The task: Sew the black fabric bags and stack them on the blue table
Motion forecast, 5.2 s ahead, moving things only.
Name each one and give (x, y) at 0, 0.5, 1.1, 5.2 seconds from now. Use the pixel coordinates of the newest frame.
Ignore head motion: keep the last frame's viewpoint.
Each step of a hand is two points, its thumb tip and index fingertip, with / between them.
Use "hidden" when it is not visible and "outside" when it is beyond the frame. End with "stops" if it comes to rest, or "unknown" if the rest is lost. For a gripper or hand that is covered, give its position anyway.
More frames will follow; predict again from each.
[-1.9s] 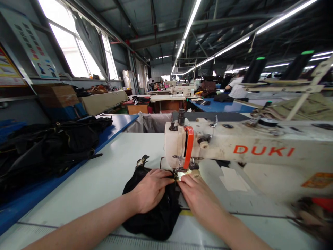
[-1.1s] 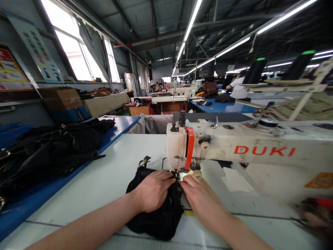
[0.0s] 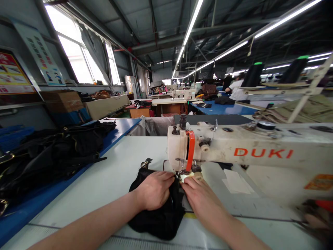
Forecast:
black fabric bag: (157, 208) (157, 206) (158, 200) hidden
left hand: (169, 189)/(177, 180) (168, 188)/(177, 179) (168, 184)/(177, 176) outside

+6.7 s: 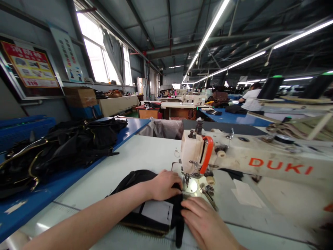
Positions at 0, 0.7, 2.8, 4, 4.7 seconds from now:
black fabric bag with white label: (149, 203) (150, 202) (161, 185) (155, 184) (155, 182)
right hand: (188, 217)/(179, 218) (191, 216)/(180, 217) (196, 204)/(187, 204) (200, 211)/(188, 209) (197, 211)/(188, 211)

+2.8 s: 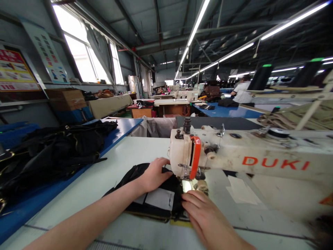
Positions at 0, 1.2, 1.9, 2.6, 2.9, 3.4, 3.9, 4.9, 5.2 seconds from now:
black fabric bag with white label: (151, 192) (143, 192) (143, 190) (145, 188) (145, 188) (145, 188) (145, 187) stops
right hand: (189, 209)/(180, 210) (193, 218)/(180, 217) (190, 217)/(180, 218) (191, 220)/(183, 219) (190, 219)/(185, 219) (192, 204)/(184, 206) (189, 200)/(183, 202) (192, 204)/(185, 207) (195, 209)/(183, 208)

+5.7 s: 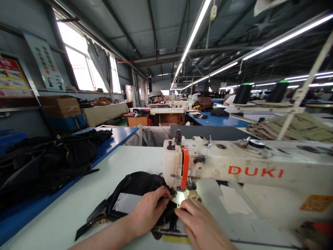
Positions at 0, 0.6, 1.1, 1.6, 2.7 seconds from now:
black fabric bag with white label: (137, 198) (138, 200) (136, 198) (138, 198) (140, 188)
left hand: (165, 200)/(171, 199) (171, 208)/(178, 210) (173, 213)/(178, 214) (165, 216)/(178, 215) (166, 200)/(175, 199)
right hand: (189, 224)/(175, 218) (184, 221)/(178, 220) (189, 221)/(179, 222) (186, 220)/(177, 221) (190, 213)/(178, 209)

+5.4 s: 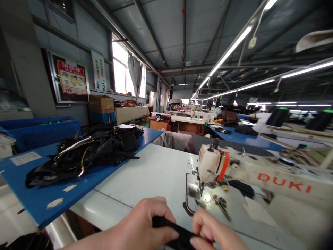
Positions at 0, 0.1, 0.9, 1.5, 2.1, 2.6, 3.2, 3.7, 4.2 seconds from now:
black fabric bag with white label: (177, 236) (174, 240) (139, 241) (162, 214) (166, 209) (169, 209) (176, 204) (176, 203) (176, 200)
left hand: (176, 238)/(177, 236) (174, 249)/(172, 242) (158, 215)/(156, 214) (192, 203)/(192, 202) (194, 199)/(195, 195) (194, 194)/(191, 190) (199, 188)/(202, 187) (199, 188)/(202, 188) (176, 186)/(177, 185)

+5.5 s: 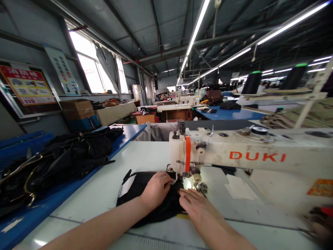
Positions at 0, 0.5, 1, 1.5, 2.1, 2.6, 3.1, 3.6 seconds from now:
left hand: (167, 183)/(174, 184) (177, 194)/(181, 194) (178, 193)/(180, 193) (179, 195)/(181, 194) (181, 205)/(184, 195) (181, 204)/(184, 192) stops
right hand: (191, 207)/(177, 202) (188, 213)/(178, 207) (186, 217)/(178, 208) (184, 219)/(177, 213) (191, 217)/(182, 219) (188, 193)/(182, 194) (188, 193)/(182, 190) (189, 195)/(183, 195)

